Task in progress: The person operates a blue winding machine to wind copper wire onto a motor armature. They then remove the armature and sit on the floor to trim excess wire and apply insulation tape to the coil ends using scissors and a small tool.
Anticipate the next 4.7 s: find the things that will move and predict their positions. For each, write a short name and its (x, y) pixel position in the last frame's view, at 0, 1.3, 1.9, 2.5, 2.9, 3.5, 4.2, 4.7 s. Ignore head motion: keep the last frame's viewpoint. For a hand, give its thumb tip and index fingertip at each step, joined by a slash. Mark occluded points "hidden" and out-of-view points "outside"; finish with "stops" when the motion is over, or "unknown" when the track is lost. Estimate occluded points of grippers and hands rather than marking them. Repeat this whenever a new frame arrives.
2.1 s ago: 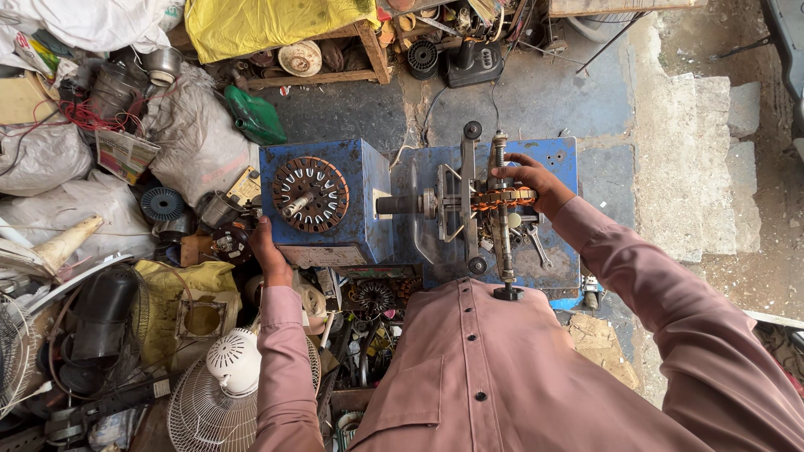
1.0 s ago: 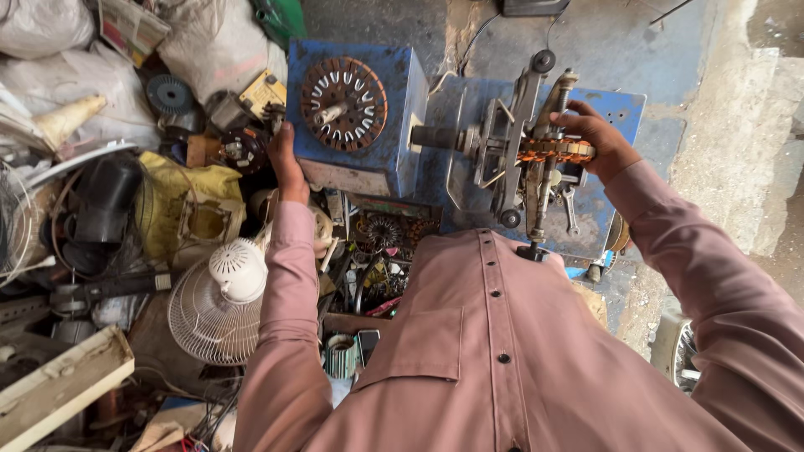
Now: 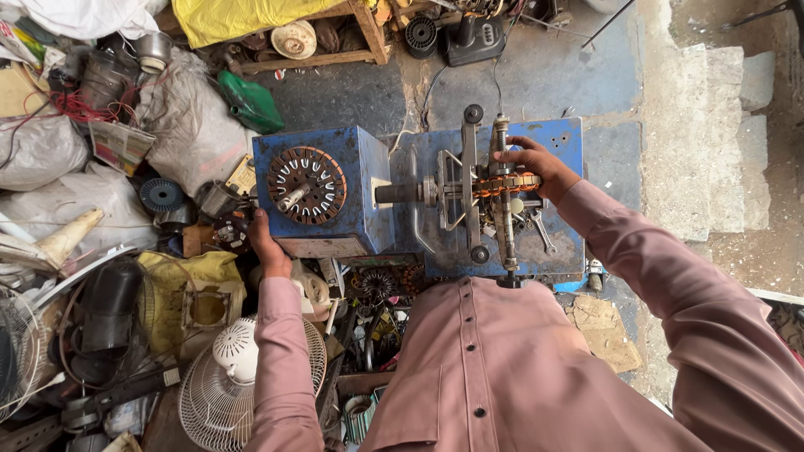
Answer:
copper-wound armature with shaft: (506, 185) (510, 181) (510, 180) (506, 182) (528, 181) (527, 184) (527, 181) (536, 178)
left hand: (256, 207)/(269, 207) (255, 202)/(247, 194) (257, 204)/(272, 201) (251, 210)/(263, 209) (358, 249)/(344, 243) (512, 222)/(507, 217) (516, 221)/(517, 223) (507, 218)/(503, 227)
right hand: (497, 157)/(500, 141) (501, 152)/(501, 142) (502, 152)/(503, 141) (530, 146)/(544, 138) (506, 197)/(543, 155) (537, 190)/(549, 170) (536, 189)/(539, 171) (526, 214)/(530, 201)

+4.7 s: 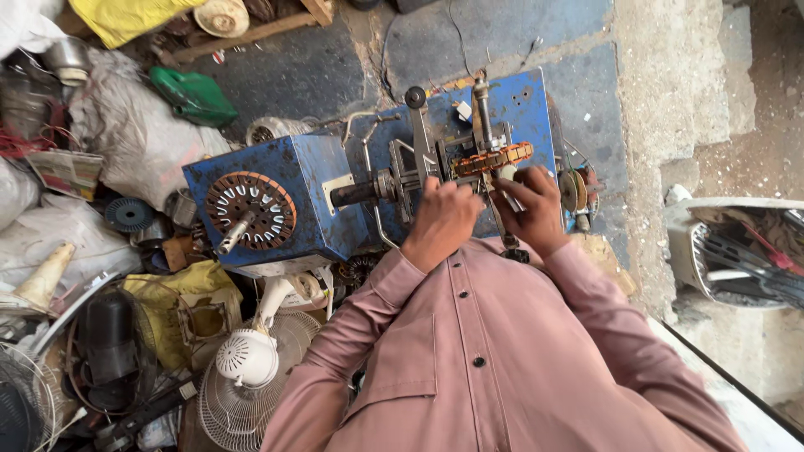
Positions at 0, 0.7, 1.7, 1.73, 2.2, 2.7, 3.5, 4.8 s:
left hand: (474, 201)/(472, 210) (485, 109)/(478, 102) (472, 75)/(473, 50) (474, 78)/(473, 50) (503, 78)/(494, 71) (474, 98)/(467, 104) (516, 130)/(511, 132) (516, 132)/(510, 131)
right hand: (493, 193)/(495, 181) (501, 171)/(503, 172) (482, 75)/(489, 84) (486, 72)/(497, 83) (506, 66)/(510, 82) (500, 103)/(491, 94) (495, 84)/(497, 92) (527, 121)/(512, 96)

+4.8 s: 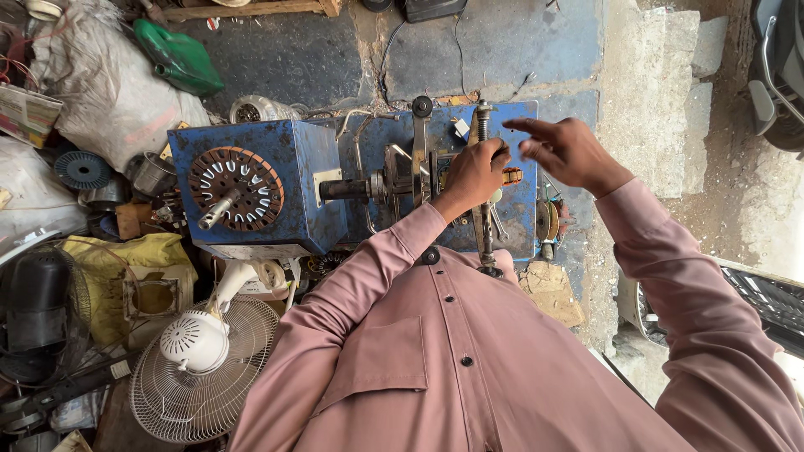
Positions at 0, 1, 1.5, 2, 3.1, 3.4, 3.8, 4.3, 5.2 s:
copper-wound armature with shaft: (502, 177) (502, 177) (502, 177) (502, 177) (502, 177) (502, 177) (499, 187) (507, 206) (413, 403)
left hand: (509, 156)/(503, 154) (508, 159)/(502, 158) (507, 158)/(504, 157) (505, 156)/(503, 153) (489, 161)/(484, 147) (483, 157)/(485, 150) (466, 191)/(466, 170) (426, 220)/(422, 201) (384, 363)/(421, 353)
right hand: (523, 148)/(511, 122) (520, 134)/(505, 127) (529, 124)/(506, 101) (516, 157)/(513, 155) (482, 190)/(486, 204) (491, 197)/(492, 209) (477, 187)/(468, 200) (484, 195)/(484, 199) (426, 391)/(426, 373)

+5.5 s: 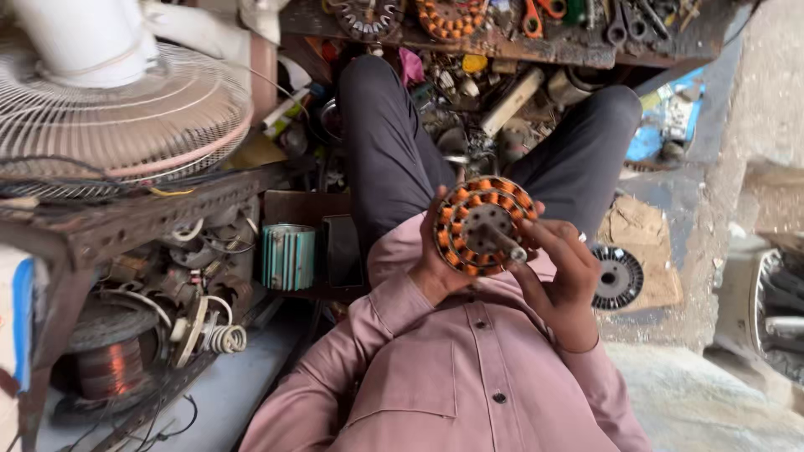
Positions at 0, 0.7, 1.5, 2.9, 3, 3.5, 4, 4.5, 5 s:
copper-wound armature with shaft: (484, 227) (383, 198) (358, 199) (334, 158) (330, 158) (400, 151) (474, 155) (490, 183) (489, 155)
black plastic spool: (612, 277) (612, 277) (655, 248) (705, 136) (712, 122) (484, 206) (479, 200) stops
left hand: (438, 185)/(514, 196) (331, 199)/(367, 182) (307, 198)/(343, 180) (312, 169)/(343, 136) (310, 163)/(341, 131) (342, 154)/(424, 126) (432, 157)/(485, 147) (478, 196)/(477, 167) (472, 192)/(466, 169)
right hand: (508, 256)/(525, 220) (599, 282)/(589, 281) (653, 272)/(662, 266) unknown

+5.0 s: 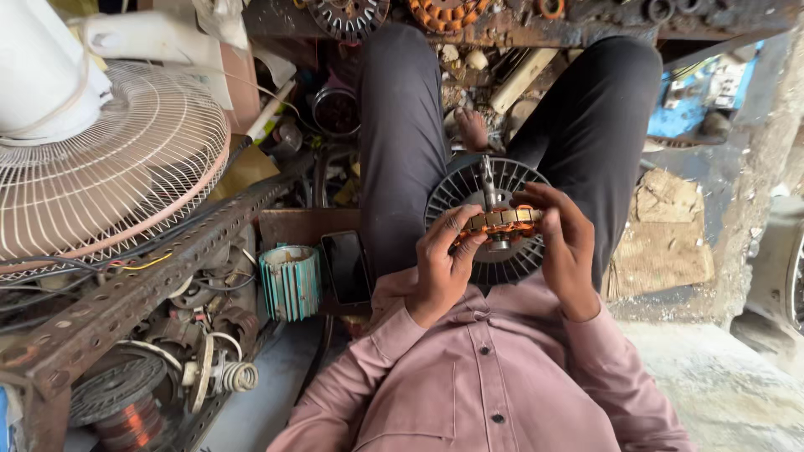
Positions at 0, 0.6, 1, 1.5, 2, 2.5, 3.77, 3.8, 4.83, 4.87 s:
copper-wound armature with shaft: (502, 222) (501, 216) (509, 223) (484, 215) (505, 221) (485, 222) (498, 219) stops
left hand: (483, 230)/(476, 203) (489, 245)/(492, 240) (490, 252)/(495, 247) (473, 243)/(482, 239) (497, 235)/(501, 234) (310, 81)/(311, 81) (234, 0)/outside outside (487, 270)/(485, 269) (495, 277)/(491, 271)
right hand: (549, 209)/(525, 191) (524, 223)/(521, 207) (600, 218)/(608, 188) (510, 221)/(503, 219) (536, 220)/(525, 218) (529, 202)/(522, 190) (533, 217)/(532, 194) (533, 217)/(532, 194) (533, 208)/(526, 190) (542, 202)/(531, 185)

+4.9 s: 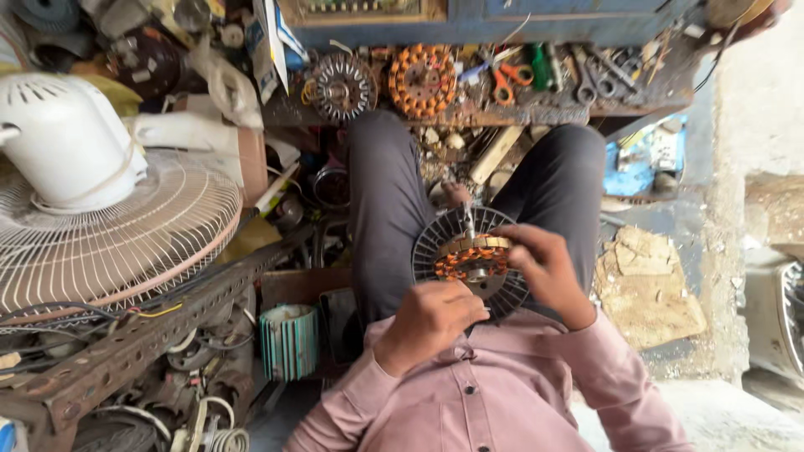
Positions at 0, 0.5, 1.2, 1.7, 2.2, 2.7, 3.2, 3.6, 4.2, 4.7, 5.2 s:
orange-handled scissors: (507, 78) (502, 77) (598, 232) (523, 345) (493, 344) (497, 347) (501, 352) (504, 355) (534, 284) (508, 285) (525, 288)
small white insulation paper piece: hidden (480, 295) (472, 301) (452, 292) (473, 300) (480, 311) (486, 316) (488, 318) (480, 301) (485, 308) (507, 334)
left hand: (478, 311)/(474, 305) (480, 304)/(477, 292) (468, 307)/(469, 294) (450, 296)/(453, 292) (474, 308)/(468, 285) (475, 305)/(458, 284) (482, 307)/(464, 295) (485, 309)/(468, 295) (476, 304)/(476, 296) (480, 308)/(479, 304) (499, 330)/(497, 325)
right hand: (514, 245)/(504, 232) (499, 83)/(506, 64) (588, 233)/(602, 225) (518, 359)/(519, 326) (484, 367)/(487, 336) (490, 369)/(488, 333) (495, 371)/(487, 337) (503, 375)/(493, 346) (527, 301)/(543, 287) (518, 303)/(520, 294) (518, 338)/(512, 333)

